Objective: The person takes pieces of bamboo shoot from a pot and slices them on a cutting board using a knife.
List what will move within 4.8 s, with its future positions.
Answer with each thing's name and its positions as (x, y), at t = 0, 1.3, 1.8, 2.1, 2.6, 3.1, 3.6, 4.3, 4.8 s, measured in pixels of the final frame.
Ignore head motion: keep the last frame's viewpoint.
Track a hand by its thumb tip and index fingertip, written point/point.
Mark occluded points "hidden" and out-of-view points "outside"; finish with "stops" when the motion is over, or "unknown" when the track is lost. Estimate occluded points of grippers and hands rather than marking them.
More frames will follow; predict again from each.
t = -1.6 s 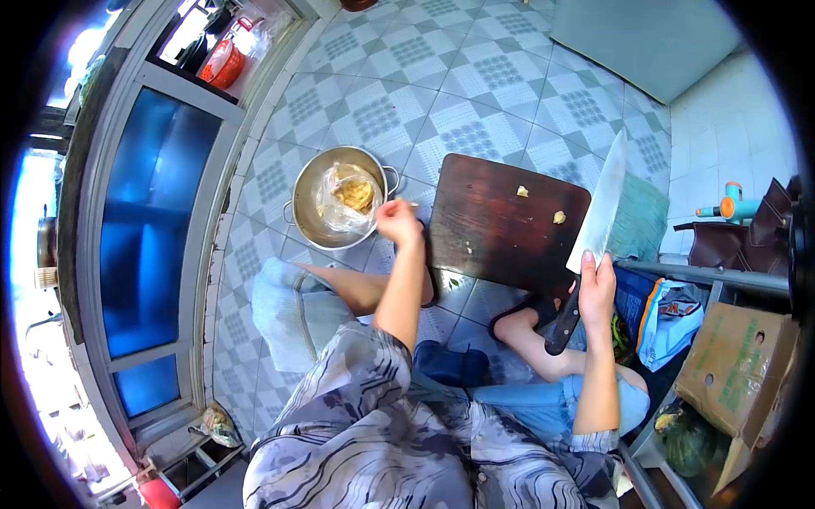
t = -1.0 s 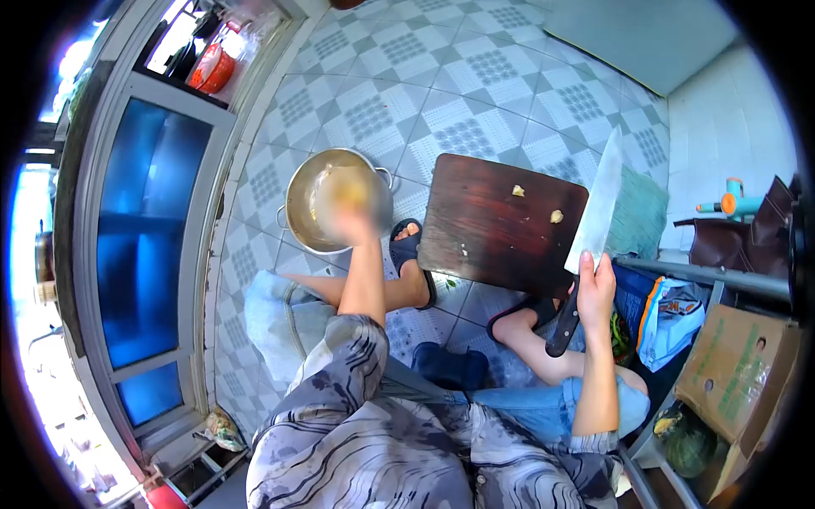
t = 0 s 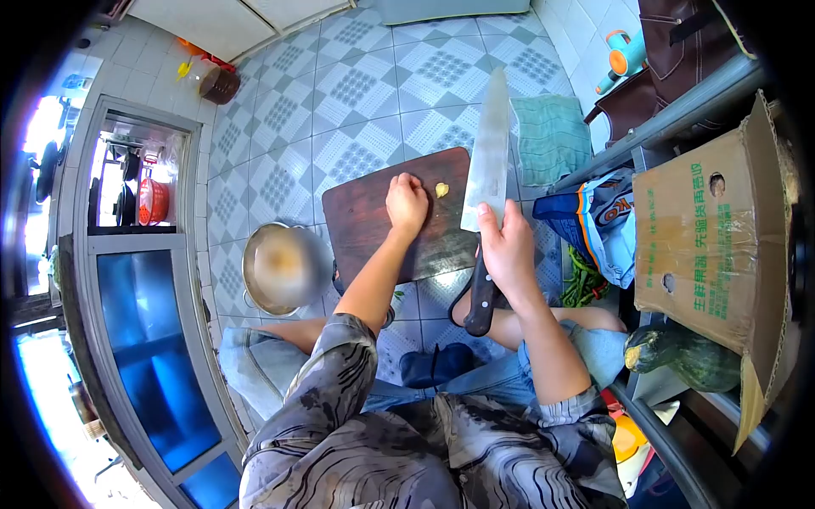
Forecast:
large kitchen knife with black handle: (485, 201) (429, 207) (398, 208) (402, 208) (399, 211) (403, 211) (417, 215) (449, 223) (441, 230)
long curved bamboo shoot strip: hidden hidden hidden (296, 261) (280, 256) (250, 255) (231, 245) (412, 228) (401, 231)
left hand: (414, 188)/(414, 185) (281, 256)/(278, 254) (300, 271)/(297, 274) (300, 274)/(295, 274) (286, 267)/(278, 268) (242, 255)/(242, 255) (221, 252)/(226, 248) (395, 258)/(401, 246) (373, 263)/(377, 254)
right hand: (480, 206)/(490, 220) (427, 214)/(430, 222) (396, 214)/(403, 221) (400, 213)/(407, 220) (396, 214)/(402, 220) (400, 216)/(412, 227) (413, 218)/(426, 230) (437, 251)/(455, 225) (452, 255)/(459, 230)

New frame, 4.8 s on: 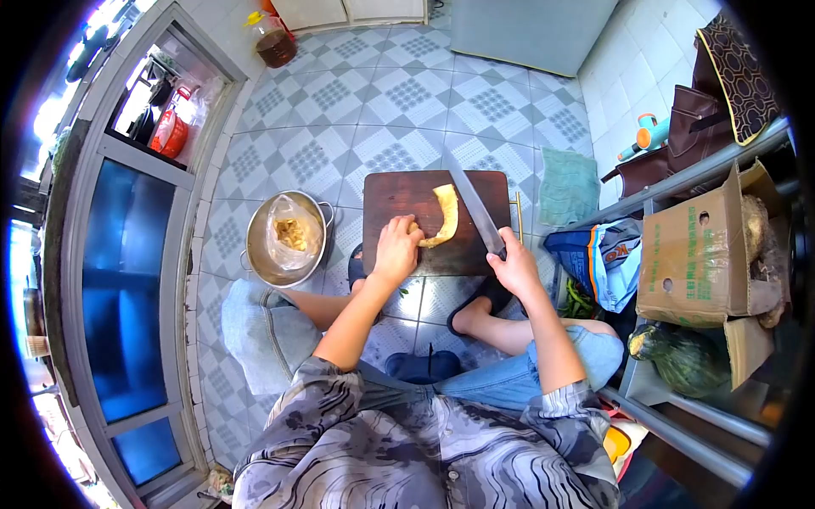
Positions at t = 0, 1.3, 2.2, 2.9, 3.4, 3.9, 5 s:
large kitchen knife with black handle: (486, 230) (457, 235) (460, 236) (461, 237) (453, 228) (458, 233) (464, 240)
long curved bamboo shoot strip: (448, 224) (413, 224) (412, 228) stops
left hand: (413, 246)/(420, 239) (444, 244)/(445, 233) (454, 245)/(456, 234) stops
right hand: (491, 254)/(501, 235) (473, 257)/(486, 258) (478, 258)/(489, 261) (480, 258)/(490, 262) (464, 254)/(475, 255) (467, 259)/(480, 261) (472, 265)/(486, 268)

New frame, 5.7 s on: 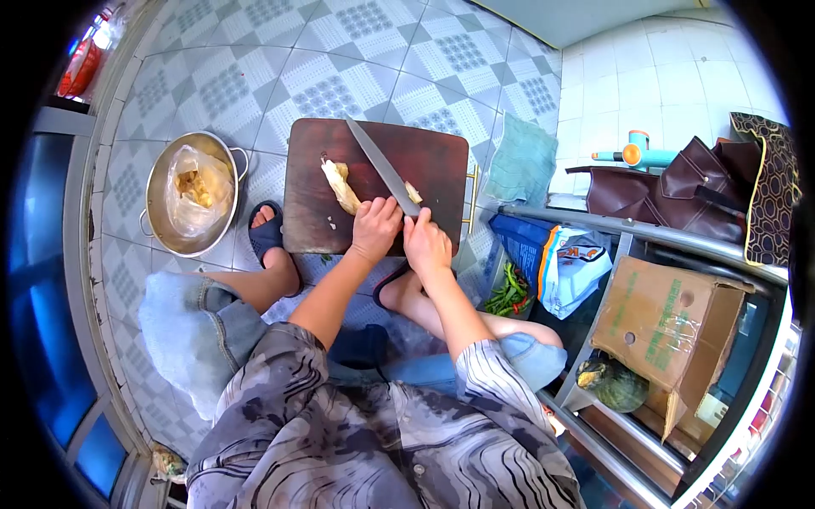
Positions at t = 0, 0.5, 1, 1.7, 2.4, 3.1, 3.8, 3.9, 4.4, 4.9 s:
large kitchen knife with black handle: (397, 191) (398, 188) (400, 191) (392, 180) (402, 192) (411, 187) (389, 210) (388, 202) stops
long curved bamboo shoot strip: (349, 201) (350, 202) (350, 203) (345, 201) (340, 203) (340, 211) (336, 224) (336, 222) (333, 228) (335, 243)
left hand: (400, 220)/(399, 210) (398, 218)/(399, 204) (397, 218)/(399, 205) (395, 210)/(398, 197) (390, 208)/(393, 193) (383, 225)/(390, 201) (385, 228)/(384, 215) (387, 225)/(387, 212) (377, 214)/(373, 211) (385, 225)/(377, 213)
right hand: (406, 220)/(424, 222) (409, 220)/(425, 224) (410, 222)/(428, 224) (407, 209)/(424, 207) (420, 224)/(435, 221) (426, 210)/(435, 216) (402, 243)/(417, 247) (399, 235)/(414, 238) (401, 229)/(415, 234) (404, 227)/(417, 233)

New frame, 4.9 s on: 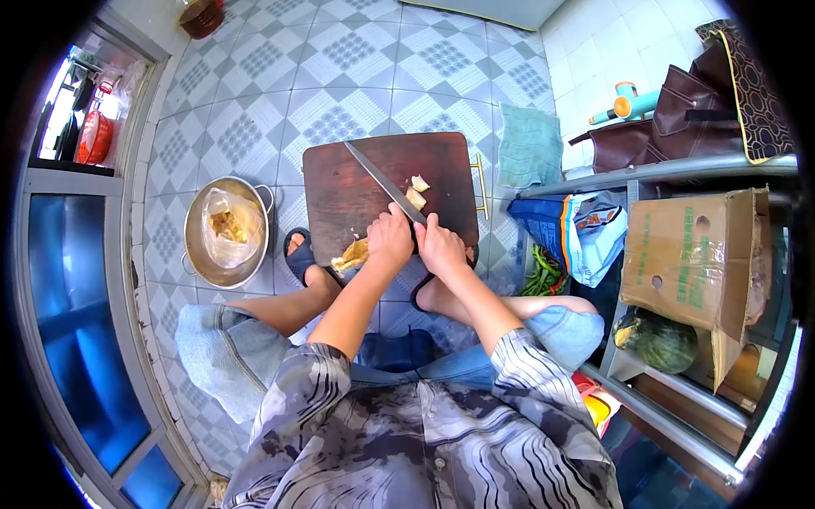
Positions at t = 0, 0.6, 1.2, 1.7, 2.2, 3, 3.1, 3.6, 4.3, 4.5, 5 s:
large kitchen knife with black handle: (401, 200) (393, 199) (392, 200) (386, 195) (382, 193) (388, 198) (399, 200) (390, 221) (390, 216) (396, 217) (408, 222)
long curved bamboo shoot strip: (360, 251) (362, 252) (358, 251) (356, 251) (353, 250) (345, 247) (344, 247) (347, 249) (342, 254) stops
left hand: (403, 227)/(393, 217) (399, 226)/(393, 224) (395, 220)/(390, 222) (392, 221)/(388, 219) (386, 223)/(383, 222) (375, 223)/(369, 219) (375, 227)/(370, 221) (379, 224)/(373, 224) (372, 225)/(366, 227) stops
right hand: (419, 224)/(433, 228) (413, 223)/(429, 222) (413, 221)/(429, 220) (406, 216)/(423, 211) (401, 216)/(417, 212) (407, 218)/(424, 217) (420, 223)/(436, 224) (408, 244)/(424, 244) (415, 241)/(432, 235) (419, 242)/(437, 234) (432, 247)/(449, 239)

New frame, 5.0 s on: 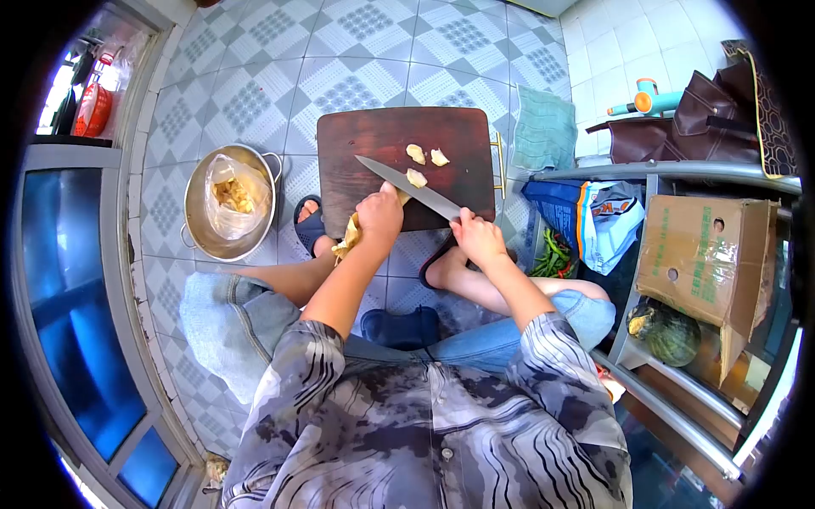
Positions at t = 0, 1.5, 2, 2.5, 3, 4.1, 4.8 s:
large kitchen knife with black handle: (425, 196) (420, 188) (420, 172) (405, 198) (383, 185) (401, 189) (405, 185)
right hand: (450, 223)/(466, 216) (445, 214)/(462, 207) (441, 195)/(451, 204) (426, 227)/(440, 229) (405, 203)/(421, 196) (426, 212)/(441, 203) (431, 209)/(448, 199)

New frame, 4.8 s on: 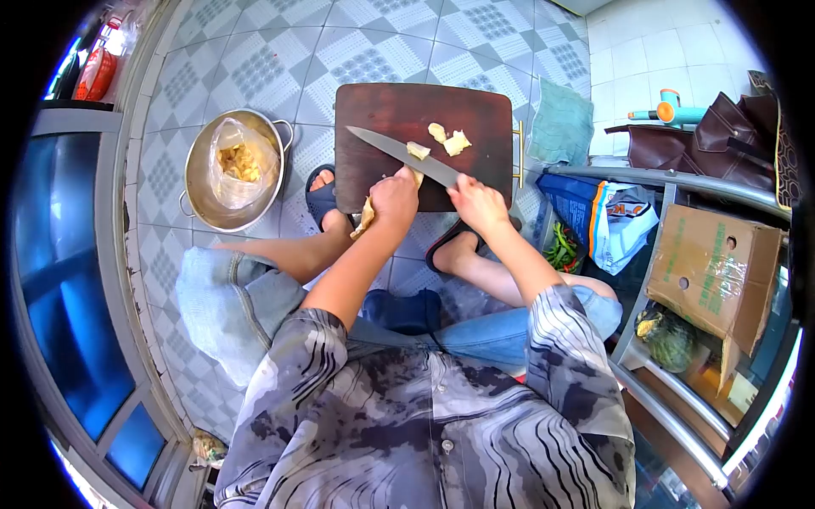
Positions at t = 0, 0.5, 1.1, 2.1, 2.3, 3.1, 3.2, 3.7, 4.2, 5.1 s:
large kitchen knife with black handle: (424, 164) (459, 179) (415, 160) (416, 178) (403, 169) (392, 159) (397, 162) (395, 159) (437, 179) (435, 168)
right hand: (449, 191)/(467, 183) (484, 205)/(499, 199) (434, 187)/(450, 187) (438, 207)/(454, 206) (423, 192)/(440, 188) (418, 183)/(439, 176) (423, 184)/(444, 178) (419, 185)/(436, 177) (462, 209)/(479, 203) (460, 199)/(474, 203)

